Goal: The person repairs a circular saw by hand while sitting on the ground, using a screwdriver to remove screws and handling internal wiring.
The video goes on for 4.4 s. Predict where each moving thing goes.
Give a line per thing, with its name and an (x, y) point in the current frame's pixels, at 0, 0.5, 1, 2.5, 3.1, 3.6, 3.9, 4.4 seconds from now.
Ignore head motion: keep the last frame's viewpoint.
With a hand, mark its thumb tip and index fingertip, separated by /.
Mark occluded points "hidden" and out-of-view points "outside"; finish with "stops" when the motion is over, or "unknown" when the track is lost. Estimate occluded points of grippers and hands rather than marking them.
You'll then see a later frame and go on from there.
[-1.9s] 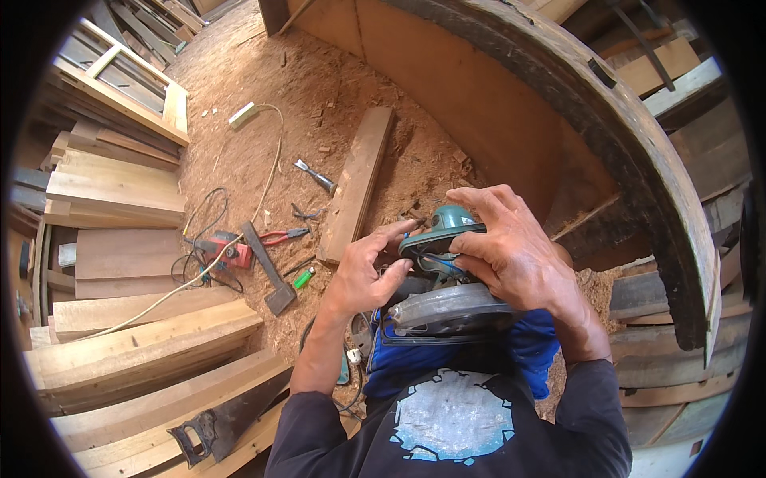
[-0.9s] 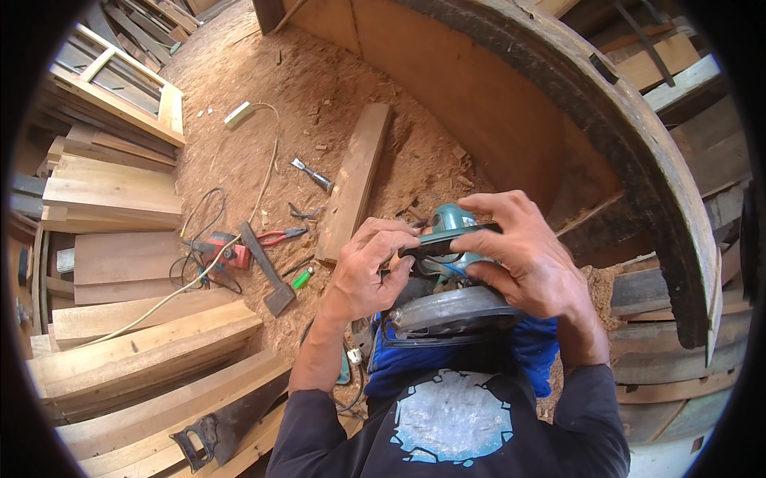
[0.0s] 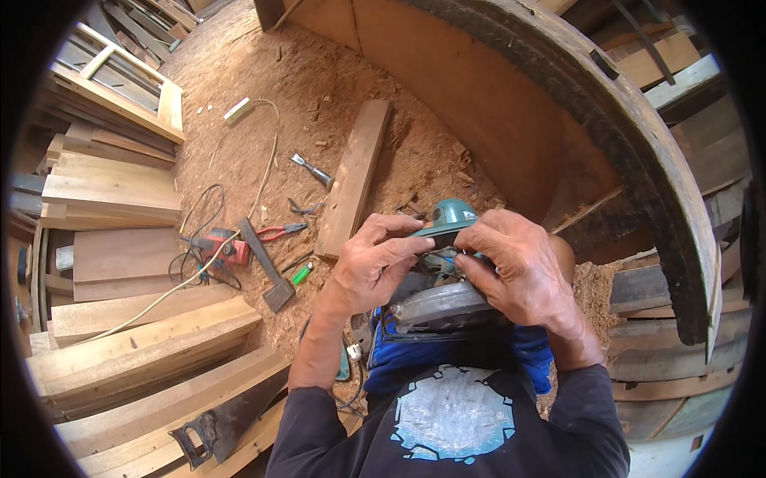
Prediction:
left hand: (412, 260)/(421, 245) (412, 274)/(415, 267) (410, 287)/(408, 281) (437, 265)/(424, 258) (428, 263)/(414, 222) (438, 261)/(437, 210) (437, 258)/(443, 210) (428, 251)/(439, 203)
right hand: (462, 265)/(466, 251) (467, 265)/(467, 247) (457, 266)/(459, 261) (459, 256)/(457, 250) (474, 261)/(472, 241) (469, 251)/(466, 231) (468, 248)/(467, 230) (470, 241)/(477, 225)

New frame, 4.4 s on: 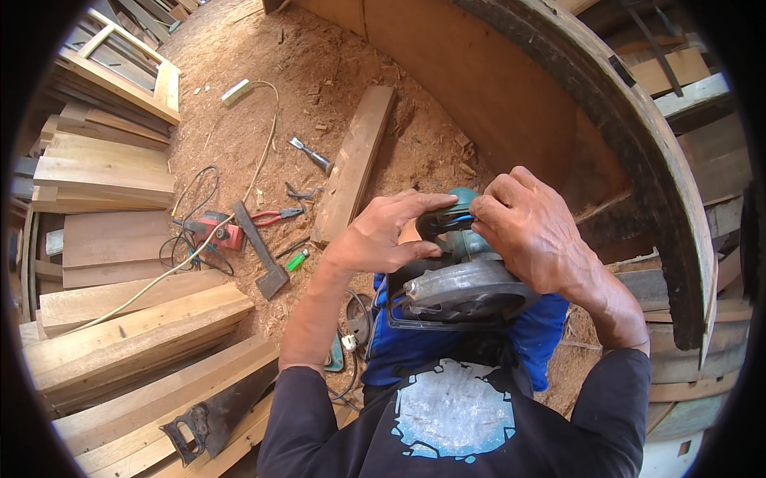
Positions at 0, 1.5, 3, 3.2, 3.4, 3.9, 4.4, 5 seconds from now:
left hand: (437, 243)/(451, 193) (449, 243)/(448, 189) (431, 236)/(440, 198) (434, 232)/(443, 190) (437, 227)/(442, 188) (435, 227)/(439, 216) (438, 224)/(430, 218) (435, 225)/(456, 210)
right hand: (483, 234)/(491, 218) (486, 228)/(492, 215) (485, 226)/(494, 217) (486, 219)/(495, 209) (488, 218)/(498, 205) (486, 214)/(494, 202) (485, 212)/(496, 204) (485, 215)/(486, 205)

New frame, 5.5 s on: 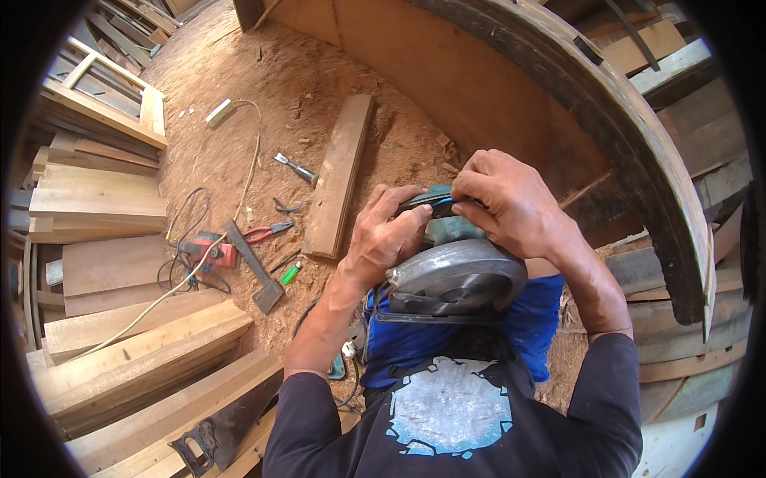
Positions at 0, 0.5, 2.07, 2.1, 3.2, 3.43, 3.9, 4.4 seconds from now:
black power cord: (303, 315) (303, 315) (303, 315) (303, 315) (303, 315) (303, 315) (303, 315) (350, 275)
left hand: (423, 220)/(429, 209) (421, 217)/(423, 212) (419, 213)/(431, 204) (419, 213)/(431, 203) (416, 223)/(422, 210) (409, 240)/(414, 213) (409, 239)/(411, 197) (383, 210)/(398, 204)
right hand: (467, 208)/(464, 192) (489, 208)/(473, 168) (510, 200)/(492, 159) (507, 203)/(484, 163) (472, 218)/(487, 182) (474, 210)/(483, 171) (483, 204)/(487, 179) (482, 206)/(486, 184)

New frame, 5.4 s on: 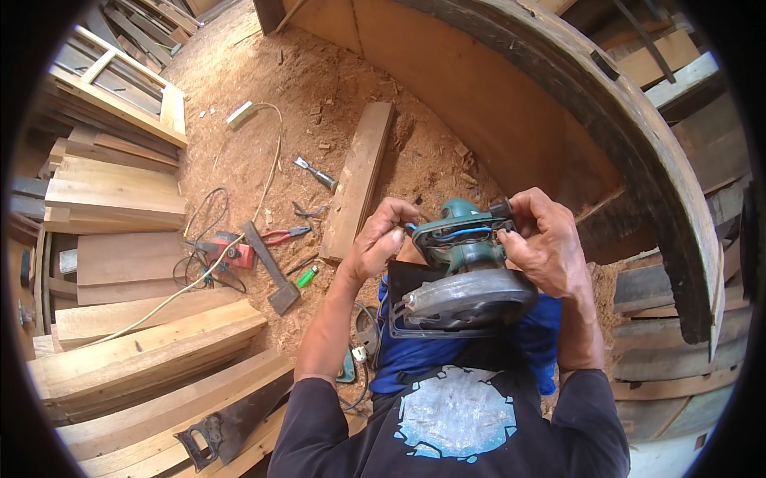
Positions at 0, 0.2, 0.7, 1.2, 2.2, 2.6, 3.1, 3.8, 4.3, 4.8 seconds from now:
teal circular saw: (464, 269) (464, 269) (460, 271) (460, 272) (463, 271) (462, 271) (462, 271) (458, 273) (449, 287) (445, 285)
black power cord: (363, 313) (360, 303) (358, 306) (366, 311) (366, 311) (366, 311) (366, 311) (296, 308) (302, 311) (323, 292)
left hand: (405, 241)/(411, 209) (405, 228)/(412, 222) (405, 230)/(414, 224) (425, 246)/(421, 229) (443, 268)/(423, 216) (453, 280)/(430, 217) (429, 260)/(427, 210) (420, 243)/(431, 237) (416, 252)/(423, 238) (433, 256)/(424, 232)
right hand: (503, 236)/(507, 217) (509, 238)/(508, 207) (496, 247)/(490, 220) (490, 249)/(491, 222) (497, 239)/(505, 236) (489, 231)/(499, 229) (496, 247)/(503, 245) (492, 265)/(494, 250) (438, 257)/(439, 233) (440, 246)/(443, 226)

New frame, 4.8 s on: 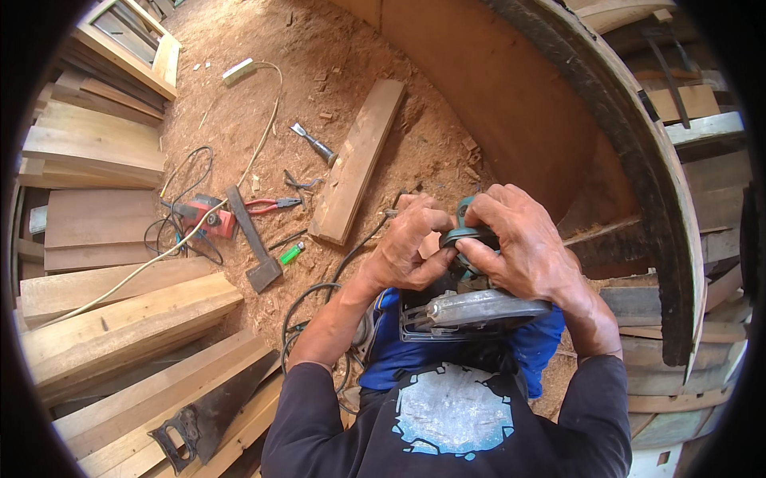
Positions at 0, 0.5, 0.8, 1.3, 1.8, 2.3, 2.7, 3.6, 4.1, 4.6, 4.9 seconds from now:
teal circular saw: (467, 284) (470, 280) (473, 278) (468, 290) (470, 283) (484, 280) (480, 284) (473, 293) (474, 286) (477, 271) (476, 261)
black power cord: (333, 282) (338, 280) (340, 280) (337, 280) (341, 248) (363, 229) (364, 241) (370, 260) (363, 269) (362, 270) (354, 275)
left hand: (452, 252)/(451, 225) (444, 238)/(453, 223) (447, 235)/(451, 222) (442, 237)/(445, 221) (444, 286)/(451, 274) (453, 296)/(469, 292) (446, 298)/(465, 269) (447, 271)/(465, 251) (452, 264)/(458, 242) stops
right hand: (469, 244)/(474, 223) (473, 241)/(475, 219) (474, 237)/(482, 224) (459, 242)/(472, 233) (476, 314)/(474, 286) (483, 322)/(484, 293) (483, 299)/(483, 267) (481, 276)/(482, 247) (496, 274)/(500, 248) (475, 290)/(493, 289) (475, 292)/(489, 289)

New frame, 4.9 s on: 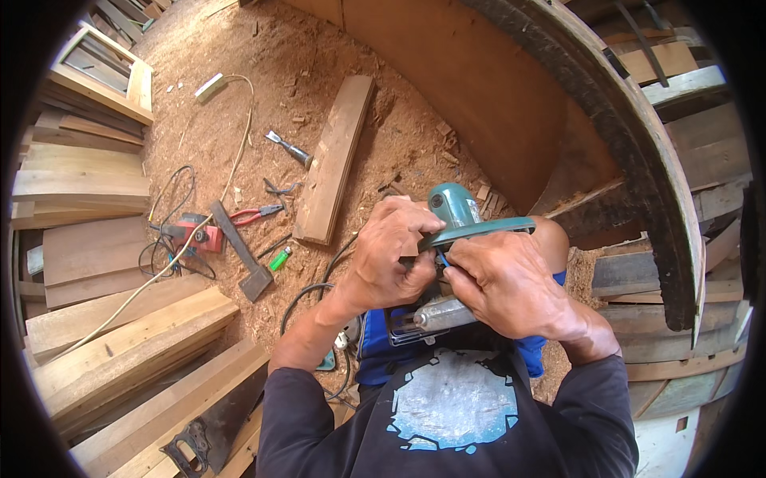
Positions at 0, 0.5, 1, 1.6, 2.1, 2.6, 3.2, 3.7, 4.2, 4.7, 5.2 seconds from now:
teal circular saw: (450, 245) (448, 246) (455, 247) (459, 265) (463, 276) (467, 298) (475, 303) (474, 299) (458, 266) (452, 257) (444, 269)
black power cord: (327, 272) (321, 272) (320, 266) (329, 238) (332, 232) (334, 233) (344, 215) (339, 214) (340, 222) (353, 237) (341, 256)
left hand: (427, 251)/(432, 229) (430, 261)/(437, 231) (434, 263)/(436, 238) (436, 293)/(420, 272) (436, 315)/(419, 290) (442, 325)/(428, 303) (448, 328)/(425, 306) (453, 330)/(427, 305) (453, 310)/(432, 293) (421, 256)/(414, 239) (424, 252)/(416, 231)
right hand: (452, 276)/(467, 272) (449, 284)/(464, 281) (451, 290)/(463, 283) (457, 327)/(462, 320) (461, 347)/(439, 316) (469, 269)/(434, 246) (456, 273)/(423, 258) (458, 269)/(416, 246) (490, 299)/(461, 266) (464, 253)/(454, 226) (454, 248)/(442, 219)

